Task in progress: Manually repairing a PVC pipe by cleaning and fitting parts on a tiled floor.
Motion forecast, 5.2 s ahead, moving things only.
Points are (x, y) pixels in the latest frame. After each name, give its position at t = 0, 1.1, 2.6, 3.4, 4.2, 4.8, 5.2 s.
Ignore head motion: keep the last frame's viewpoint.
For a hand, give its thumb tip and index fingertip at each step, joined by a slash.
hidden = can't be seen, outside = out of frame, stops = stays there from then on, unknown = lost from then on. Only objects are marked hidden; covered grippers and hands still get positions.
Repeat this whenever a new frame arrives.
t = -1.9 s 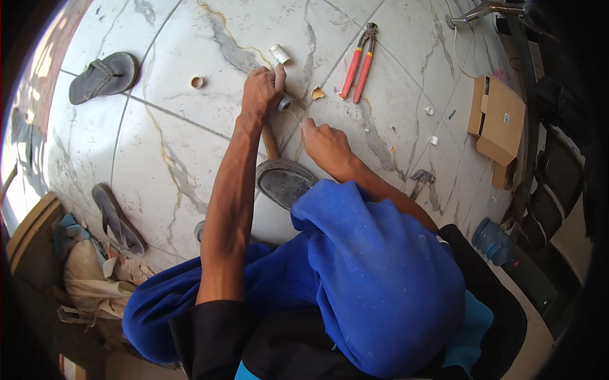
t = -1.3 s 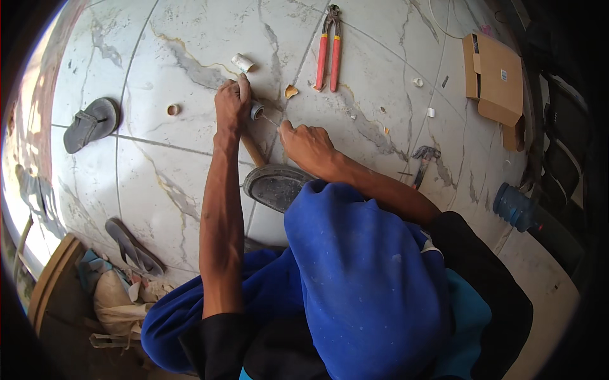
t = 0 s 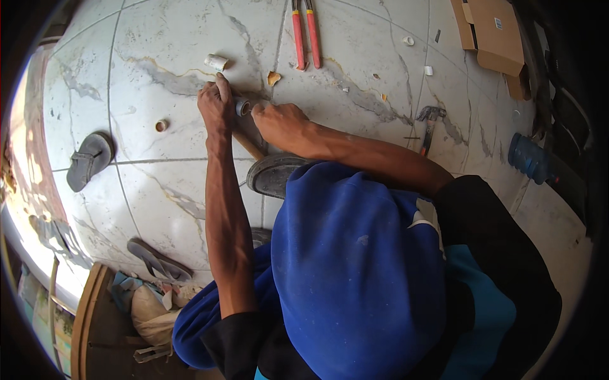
grey PVC pipe fitting: (238, 104) (233, 104) (235, 107) (234, 105) (239, 120) (237, 108) (239, 105)
hacksaw blade: (251, 111) (297, 123) (255, 118) (335, 118) (307, 117) (265, 117) (260, 115)
left hand: (222, 74)/(228, 90) (217, 75)/(230, 90) (217, 79)/(224, 93) (214, 76)/(223, 92) (184, 92)/(232, 98) (214, 78)/(226, 92) (222, 77)/(229, 92)
right hand: (271, 123)/(272, 114) (316, 139)/(318, 131) (269, 127)/(270, 119) (341, 129)/(349, 128) (319, 128)/(325, 128) (281, 123)/(288, 119) (280, 126)/(277, 113)

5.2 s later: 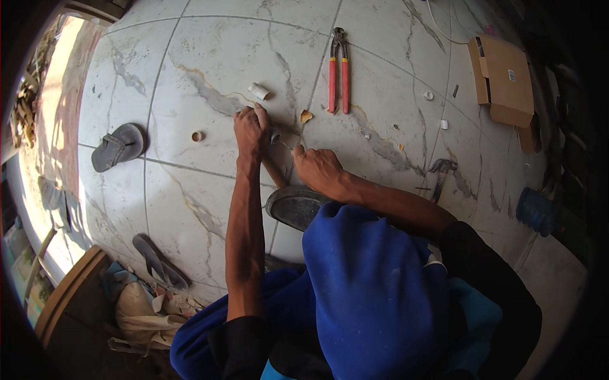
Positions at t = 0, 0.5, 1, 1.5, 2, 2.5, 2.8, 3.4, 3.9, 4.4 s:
grey PVC pipe fitting: (271, 134) (275, 137) (274, 138) (270, 134) (283, 170) (263, 131) (267, 135) (280, 159) (278, 163) (280, 170)
hacksaw blade: (288, 146) (292, 151) (293, 152) (356, 158) (355, 134) (306, 143) (310, 135) (315, 128) (316, 127) (322, 136)
left hand: (262, 106)/(265, 120) (263, 107)/(266, 121) (265, 109)/(266, 114) (250, 104)/(259, 119) (222, 115)/(286, 142) (219, 130)/(264, 112) (217, 159)/(268, 122) (239, 192)/(287, 133) (232, 192)/(288, 134) (227, 197)/(287, 141)
right hand: (304, 160)/(304, 148) (305, 160)/(306, 154) (297, 157)/(304, 154) (362, 167)/(371, 169) (346, 141)/(349, 140) (289, 162)/(290, 130) (284, 145)/(281, 120) (294, 158)/(288, 124) (298, 152)/(288, 123) (298, 154)/(289, 122)

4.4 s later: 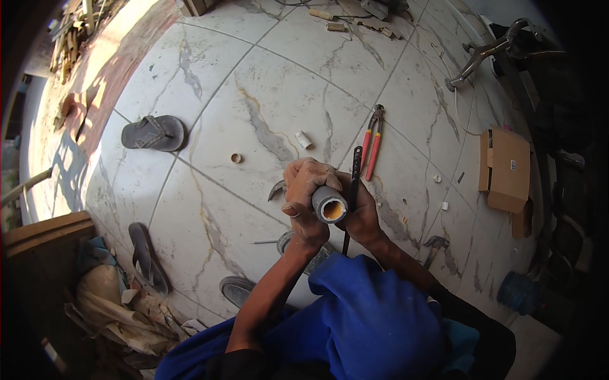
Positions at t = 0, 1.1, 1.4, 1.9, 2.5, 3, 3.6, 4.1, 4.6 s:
grey PVC pipe fitting: (328, 203) (313, 200) (319, 195) (297, 170) (275, 160) (282, 165) (287, 174) (293, 178) (295, 180)
hacksaw blade: (354, 190) (352, 192) (355, 184) (326, 180) (315, 189) (304, 185) stops
left hand: (289, 209)/(332, 185) (259, 183)/(327, 192) (264, 179)/(332, 188) (285, 135)/(292, 144) (267, 141)/(276, 143) (272, 138)/(283, 145) (285, 138)/(281, 150) (293, 141)/(291, 156) (301, 142)/(295, 159)
right hand: (333, 198)/(330, 171) (327, 201)/(327, 170) (330, 200)/(328, 171) (318, 181)/(326, 174) (322, 201)/(326, 199) (311, 198)/(315, 195) (310, 203)/(311, 194) stops

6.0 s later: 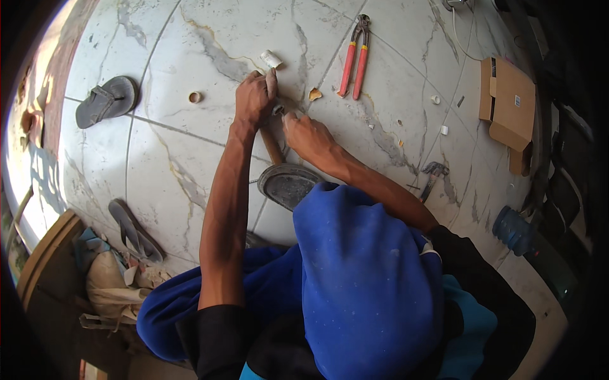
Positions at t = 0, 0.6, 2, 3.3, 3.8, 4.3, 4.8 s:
hacksaw blade: (285, 113) (293, 125) (294, 125) (280, 116) (286, 115) (291, 119) (297, 120)

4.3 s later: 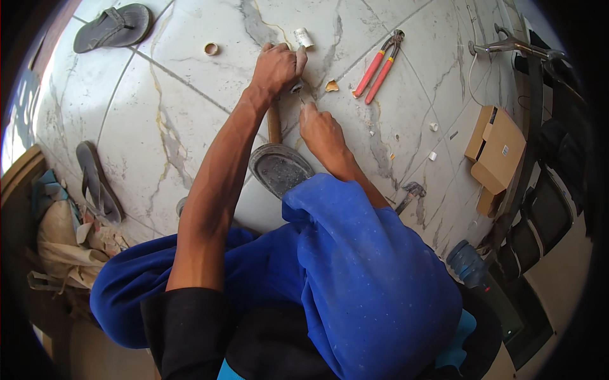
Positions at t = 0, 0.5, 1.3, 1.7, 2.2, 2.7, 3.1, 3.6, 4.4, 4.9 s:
hacksaw blade: (302, 101) (308, 103) (311, 107) (306, 100) (305, 103) (307, 108) (299, 93) (298, 95) (333, 129) (313, 103)
right hand: (305, 111)/(313, 116) (305, 107)/(313, 111) (308, 114)/(316, 119) (304, 108)/(313, 111) (305, 110)/(313, 115) (304, 112)/(312, 116) (300, 104)/(307, 106) (303, 108)/(310, 112) (338, 140)/(341, 146) (323, 128)/(326, 118)

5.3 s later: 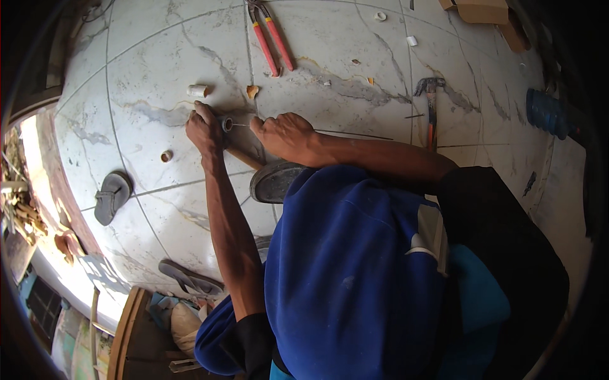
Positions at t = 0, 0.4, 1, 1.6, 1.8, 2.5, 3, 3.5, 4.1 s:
grey PVC pipe fitting: (224, 123) (227, 122) (228, 126) (233, 130) (234, 122) (232, 122) (236, 122) (238, 123) (244, 115)
hacksaw blade: (245, 125) (237, 123) (236, 126) (250, 131) (252, 124) (251, 125) (255, 124) (257, 124) (255, 114)
left hand: (198, 98)/(211, 112) (201, 101)/(215, 113) (202, 102)/(217, 114) (206, 106)/(219, 117) (205, 100)/(219, 112) (206, 103)/(221, 116) (207, 100)/(221, 113) (210, 100)/(224, 113) (214, 95)/(225, 109)
right hand: (269, 128)/(264, 118) (256, 128)/(256, 121) (254, 131)/(253, 125) (269, 132)/(266, 126) (263, 128)/(260, 122) (268, 126)/(266, 121) (268, 125)/(266, 119) (266, 125)/(267, 119) (260, 119)/(265, 113)

